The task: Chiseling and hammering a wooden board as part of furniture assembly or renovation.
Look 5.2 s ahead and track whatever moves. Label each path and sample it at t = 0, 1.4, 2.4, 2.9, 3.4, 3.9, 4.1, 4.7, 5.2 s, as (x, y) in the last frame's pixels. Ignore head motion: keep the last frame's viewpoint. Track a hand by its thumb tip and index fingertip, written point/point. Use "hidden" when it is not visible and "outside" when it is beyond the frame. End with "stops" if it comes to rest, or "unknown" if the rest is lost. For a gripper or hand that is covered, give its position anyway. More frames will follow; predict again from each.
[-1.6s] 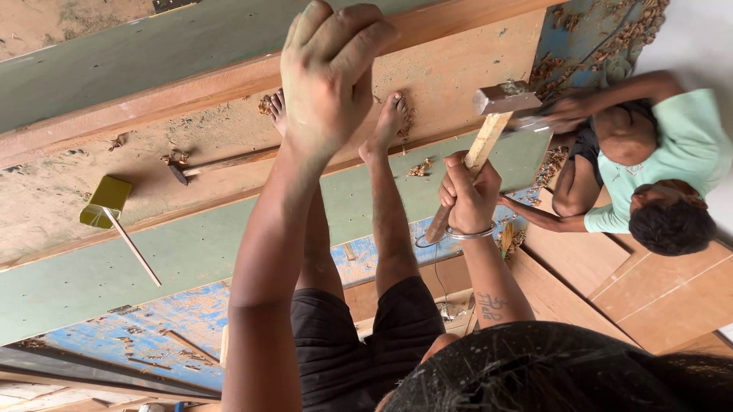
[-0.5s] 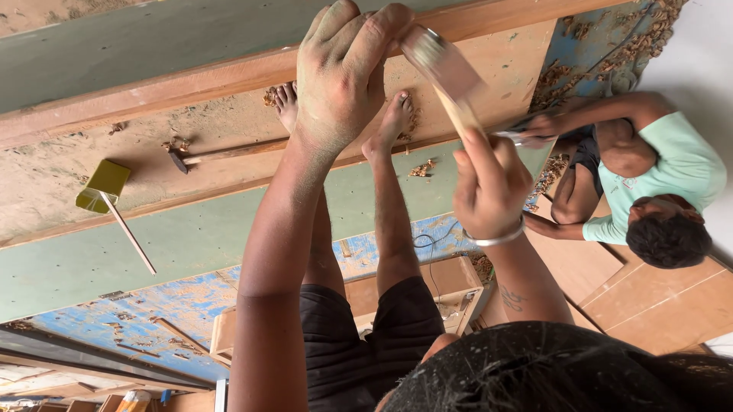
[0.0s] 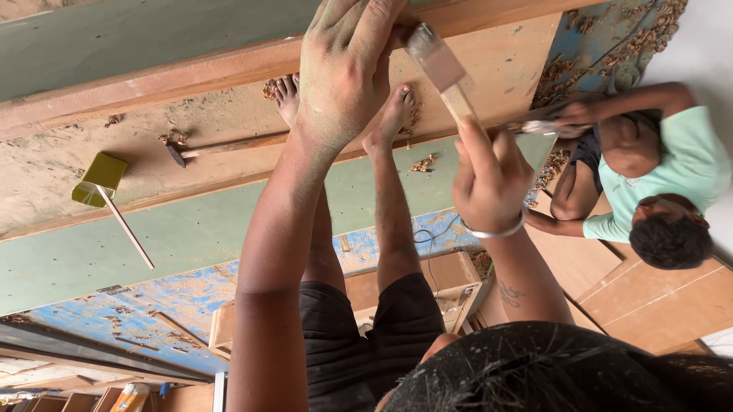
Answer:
hammer with pale wooden handle: (457, 101) (531, 188) (475, 106) (486, 115) (471, 102) (510, 157) (477, 92) (473, 102) (502, 132)
left hand: (395, 27)/outside (355, 50)/(359, 35) (361, 53)/(363, 39) (356, 56)/(363, 38) (357, 54)/(366, 35) (353, 51)/(365, 36) (357, 52)/(363, 35) (384, 76)/(369, 37) (369, 71)/(371, 32)
right hand: (465, 147)/(480, 126) (489, 175)/(501, 151) (475, 150)/(491, 129) (480, 148)/(491, 120) (486, 154)/(507, 129) (481, 160)/(490, 140) (482, 137)/(487, 124) (483, 154)/(495, 130) (485, 152)/(496, 132)

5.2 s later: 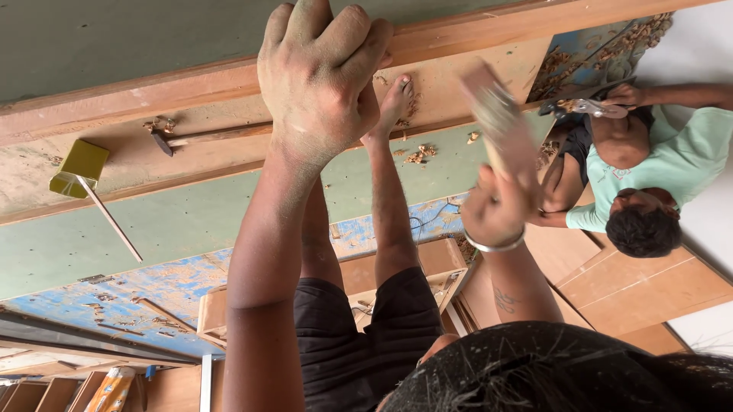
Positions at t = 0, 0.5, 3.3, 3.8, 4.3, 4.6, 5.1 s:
hammer with pale wooden handle: (502, 140) outside hidden hidden hidden (554, 138) (515, 172)
left hand: (371, 76)/(375, 39) (442, 59)/(444, 24) (460, 147)/(474, 139) (455, 130)/(460, 102) (450, 49)/(449, 52) (422, 42)/(445, 43) (398, 46)/(433, 38)
right hand: (485, 158)/(496, 139) outside unknown

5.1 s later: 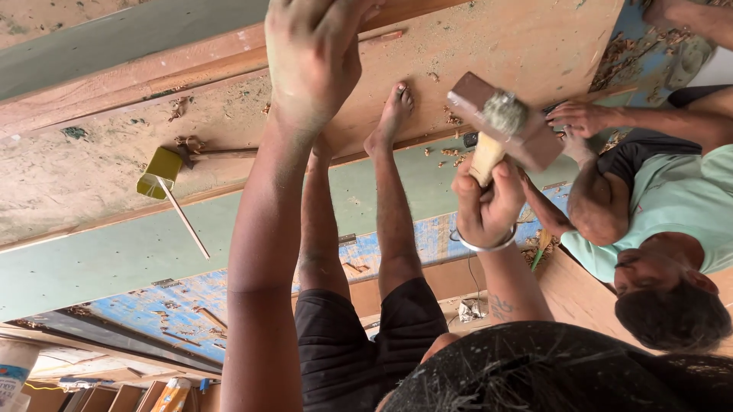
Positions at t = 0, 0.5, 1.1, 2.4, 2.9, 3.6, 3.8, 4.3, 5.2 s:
hammer with pale wooden handle: (493, 147) (449, 107) (482, 127) (486, 110) (508, 90) (459, 110) (494, 138) (464, 114) (513, 160)
left hand: (343, 11)/outside (355, 20)/outside (352, 29)/(383, 7) (346, 47)/(353, 20) (354, 46)/(361, 12) (339, 54)/(357, 17) (342, 42)/(358, 9) (334, 49)/(354, 11) (348, 47)/(356, 5)
right hand: (461, 174)/(470, 162) (450, 138)/(465, 128) (458, 143)/(462, 120) (465, 160)/(489, 137) (479, 146)/(512, 123) (462, 151)/(479, 134) (462, 152)/(478, 129) (472, 157)/(475, 132) (481, 163)/(506, 144)

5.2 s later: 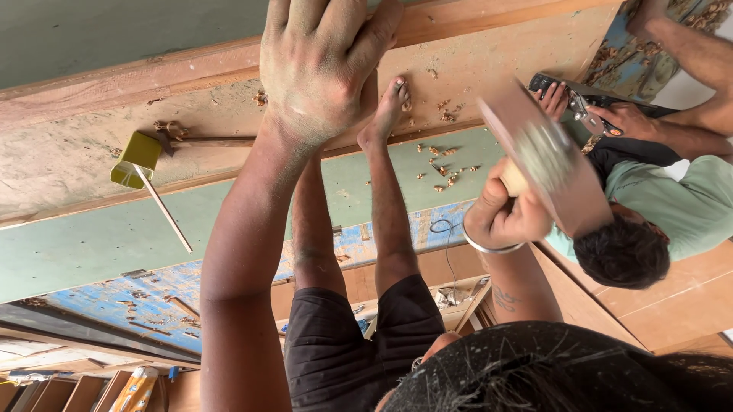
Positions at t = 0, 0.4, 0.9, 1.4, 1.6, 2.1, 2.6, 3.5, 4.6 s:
hammer with pale wooden handle: (529, 172) (511, 143) (488, 102) (522, 147) (510, 119) (485, 94) (542, 7) outside outside
left hand: (371, 45)/(386, 2) (400, 65)/outside (391, 57)/(390, 7) (383, 54)/outside (385, 58)/(386, 3) (382, 61)/(384, 20) (391, 43)/(397, 29) (314, 44)/(310, 29) (348, 132)/(346, 128)
right hand: (495, 172)/(525, 156) (498, 173)/(519, 161) (480, 151)/(494, 131) (503, 172)/(533, 170) (493, 148)/(508, 129) (492, 138)/(496, 115) (580, 44)/outside outside outside

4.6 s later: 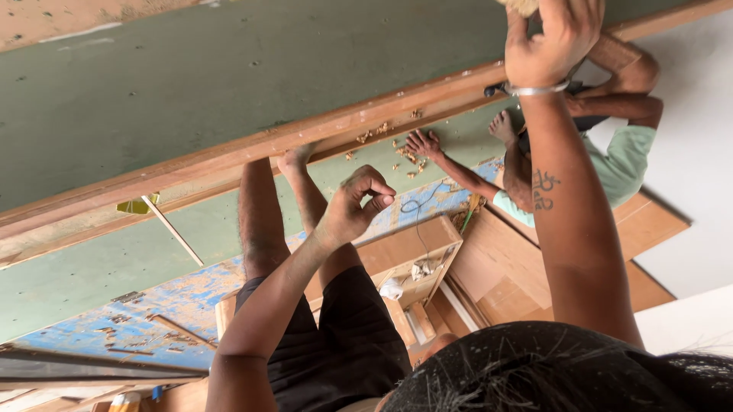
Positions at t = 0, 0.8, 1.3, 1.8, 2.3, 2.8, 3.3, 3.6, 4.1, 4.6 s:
hammer with pale wooden handle: (521, 6) (501, 125) (490, 185) (433, 192) (432, 195) (397, 206) (427, 236) (420, 200) (448, 186) (436, 198)
left hand: (391, 199)/(388, 195) (342, 198)/(336, 201) (336, 172)/(336, 182) (316, 192)/(323, 182) (336, 175)/(344, 170) (337, 179)/(344, 177) (349, 174)/(350, 174) (331, 183)/(348, 170) (324, 197)/(326, 178) (321, 188)/(327, 174)

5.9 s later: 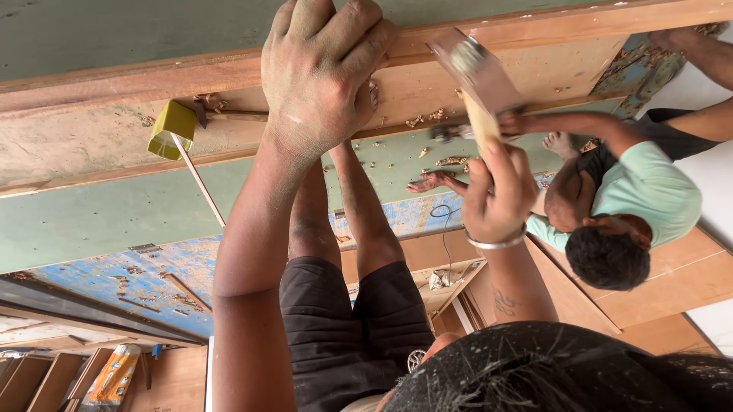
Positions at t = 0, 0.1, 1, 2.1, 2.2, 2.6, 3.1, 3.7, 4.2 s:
hammer with pale wooden handle: (482, 117) (513, 166) (474, 111) (497, 133) (524, 196) (536, 57) outside outside outside
left hand: (365, 69)/(381, 40) (363, 68)/(382, 37) (370, 58)/(387, 35) (377, 60)/(390, 39) (377, 59)/(391, 38) (392, 63)/(400, 43) (422, 70)/(415, 49) (433, 175)/(449, 167) (443, 184)/(452, 183)
right hand: (478, 158)/(490, 138) (489, 168)/(496, 148) (474, 150)/(489, 134) (486, 173)/(501, 151) (489, 181)/(506, 156) (551, 77)/(586, 59) outside outside outside

